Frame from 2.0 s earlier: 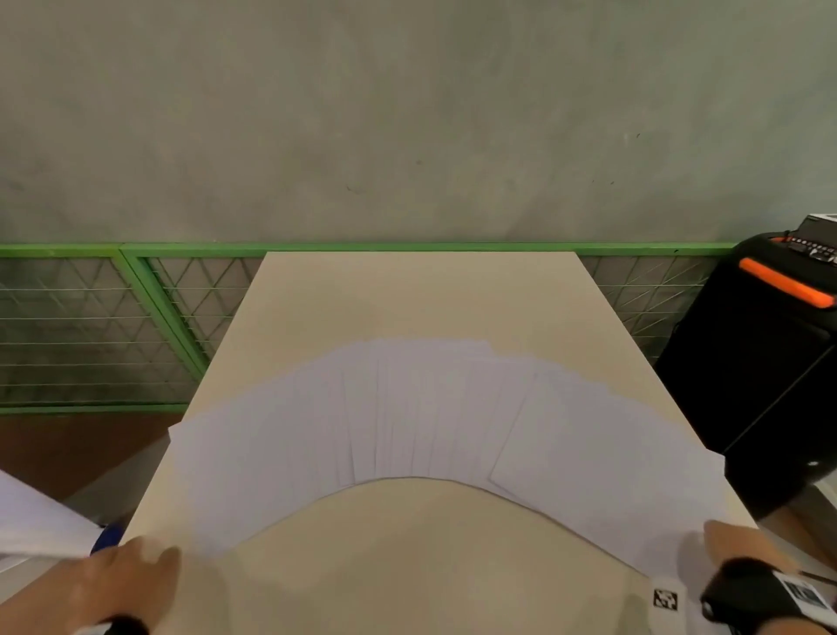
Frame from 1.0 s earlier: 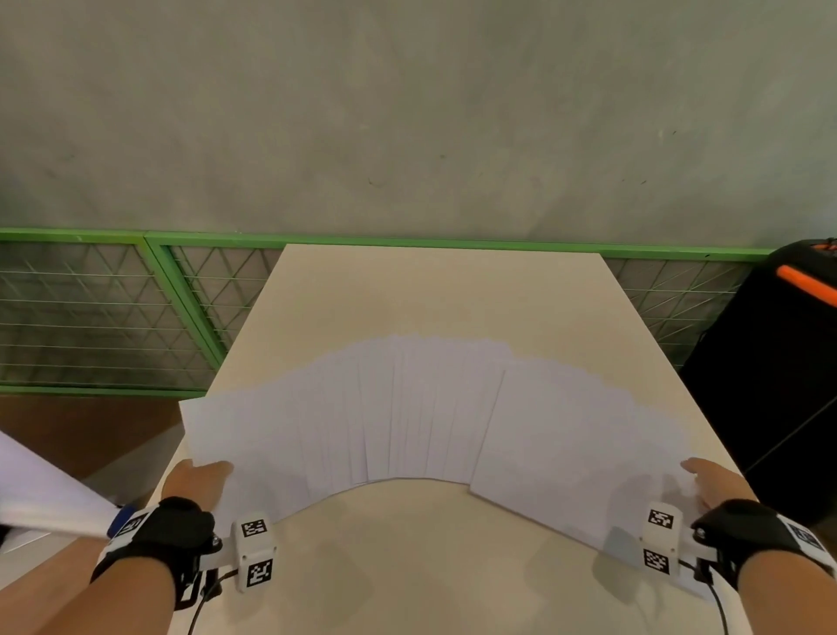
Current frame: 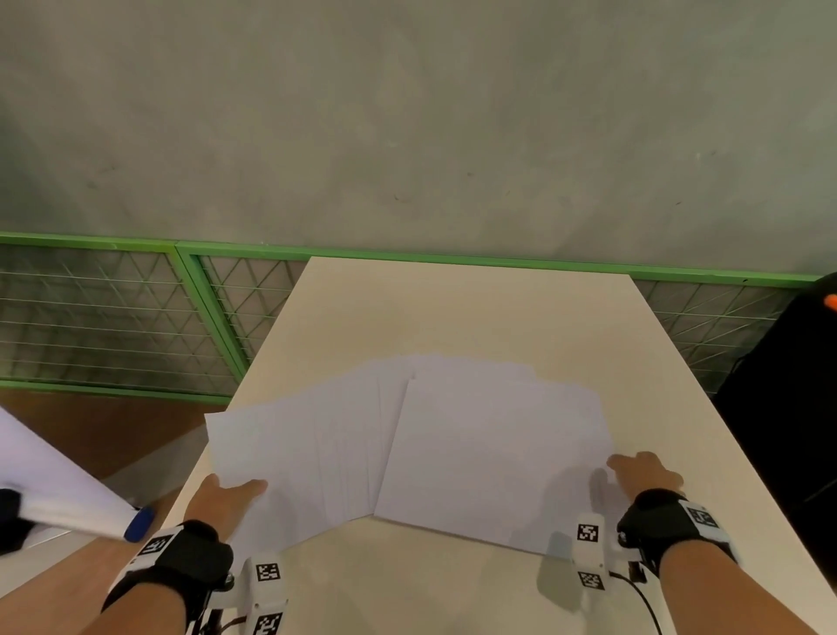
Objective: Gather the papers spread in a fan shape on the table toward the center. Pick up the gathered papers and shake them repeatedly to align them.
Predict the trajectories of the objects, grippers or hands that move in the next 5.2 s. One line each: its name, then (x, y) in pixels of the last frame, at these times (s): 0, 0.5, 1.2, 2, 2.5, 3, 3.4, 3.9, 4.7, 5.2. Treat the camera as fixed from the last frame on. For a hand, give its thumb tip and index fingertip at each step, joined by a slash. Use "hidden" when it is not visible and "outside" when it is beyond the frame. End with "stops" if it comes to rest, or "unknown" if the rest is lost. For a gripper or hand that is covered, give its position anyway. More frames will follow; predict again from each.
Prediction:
stack of white paper sheets: (418, 448) (401, 446) (387, 448) (382, 445) (364, 451) (362, 451) (364, 449) (415, 383) (478, 339) (461, 465)
left hand: (264, 487)/(238, 483) (265, 488)/(231, 480) (288, 478)/(257, 473) (308, 468)/(271, 458) (290, 495)/(264, 483) (282, 483)/(280, 485) (298, 483)/(297, 483) (322, 418)/(326, 394) (379, 404)/(382, 405) (374, 420)/(373, 404)
right hand: (601, 460)/(626, 462) (553, 457)/(561, 442) (483, 458)/(511, 419) (475, 451)/(490, 417) (443, 458)/(448, 434) (454, 451)/(460, 431) (468, 471)/(461, 453) (514, 430)/(504, 427) (594, 430)/(591, 414) (577, 445)/(579, 429)

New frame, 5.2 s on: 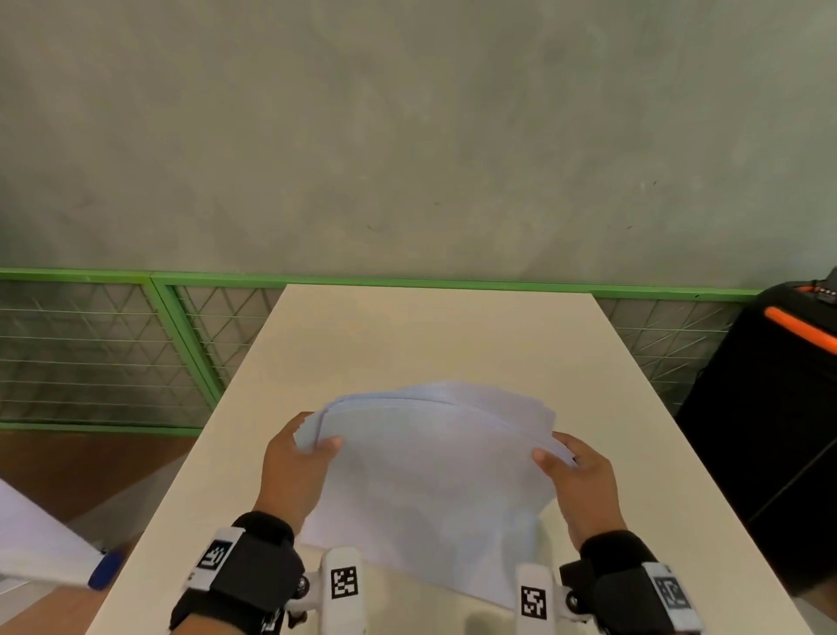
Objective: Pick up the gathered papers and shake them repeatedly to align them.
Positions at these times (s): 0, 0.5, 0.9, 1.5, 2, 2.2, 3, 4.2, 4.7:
stack of white paper sheets: (432, 482) (434, 439) (435, 458) (436, 464) (436, 449) (436, 454) (439, 447) (438, 450) (444, 447)
left hand: (342, 438)/(339, 423) (342, 420)/(336, 398) (359, 457)/(345, 430) (358, 461)/(343, 424) (358, 442)/(350, 426) (354, 421)/(340, 404) (357, 432)/(351, 419) (364, 431)/(345, 409) (382, 423)/(372, 425)
right hand: (535, 454)/(534, 438) (541, 424)/(557, 389) (503, 470)/(512, 447) (514, 463)/(549, 413) (515, 451)/(519, 437) (524, 432)/(528, 419) (533, 446)/(527, 435) (526, 414)/(532, 408) (472, 445)/(485, 380)

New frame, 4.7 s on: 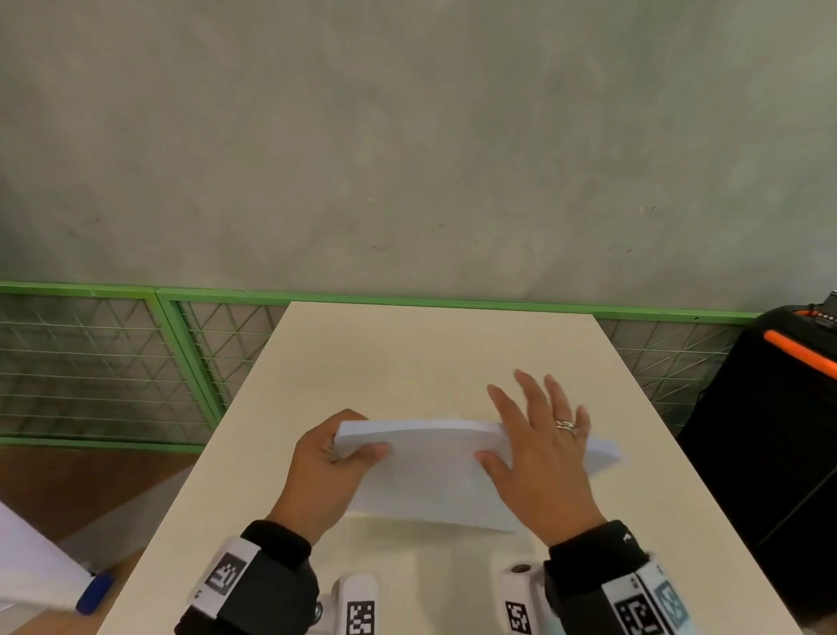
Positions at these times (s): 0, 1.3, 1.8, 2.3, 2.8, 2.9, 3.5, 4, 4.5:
stack of white paper sheets: (451, 471) (438, 469) (442, 459) (439, 461) (444, 462) (445, 463) (440, 459) (440, 455) (448, 439)
left hand: (390, 446)/(380, 449) (375, 433)/(368, 409) (387, 414)/(369, 391) (349, 382)/(368, 392) (390, 451)/(376, 421) (387, 447)/(379, 423) (377, 450)/(375, 431) (412, 409)/(411, 394) (372, 414)/(300, 367)
right hand: (479, 470)/(491, 404) (497, 453)/(498, 431) (512, 426)/(534, 393) (514, 421)/(496, 396) (497, 452)/(505, 438) (506, 449)/(506, 436) (505, 420)/(531, 372) (483, 410)/(481, 413) (548, 437)/(541, 415)

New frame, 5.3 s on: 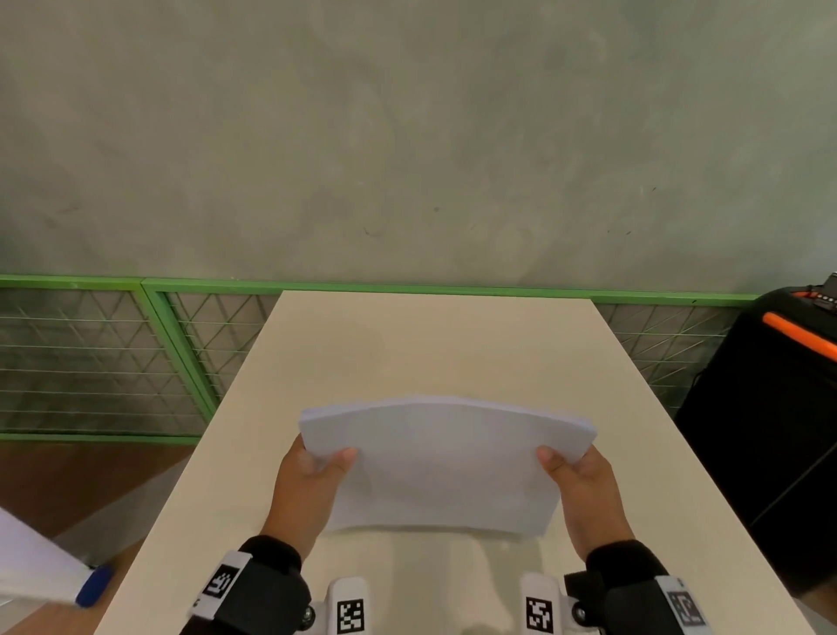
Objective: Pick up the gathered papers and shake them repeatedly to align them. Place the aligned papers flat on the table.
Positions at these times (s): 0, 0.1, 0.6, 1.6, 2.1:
stack of white paper sheets: (443, 466) (445, 453) (446, 463) (439, 438) (433, 456)
left hand: (355, 454)/(351, 425) (357, 441)/(349, 414) (360, 451)/(355, 424) (348, 496)/(350, 475) (349, 494)/(341, 466)
right hand: (538, 451)/(534, 435) (541, 442)/(536, 425) (537, 468)/(534, 446) (534, 505)/(530, 502) (528, 504)/(523, 479)

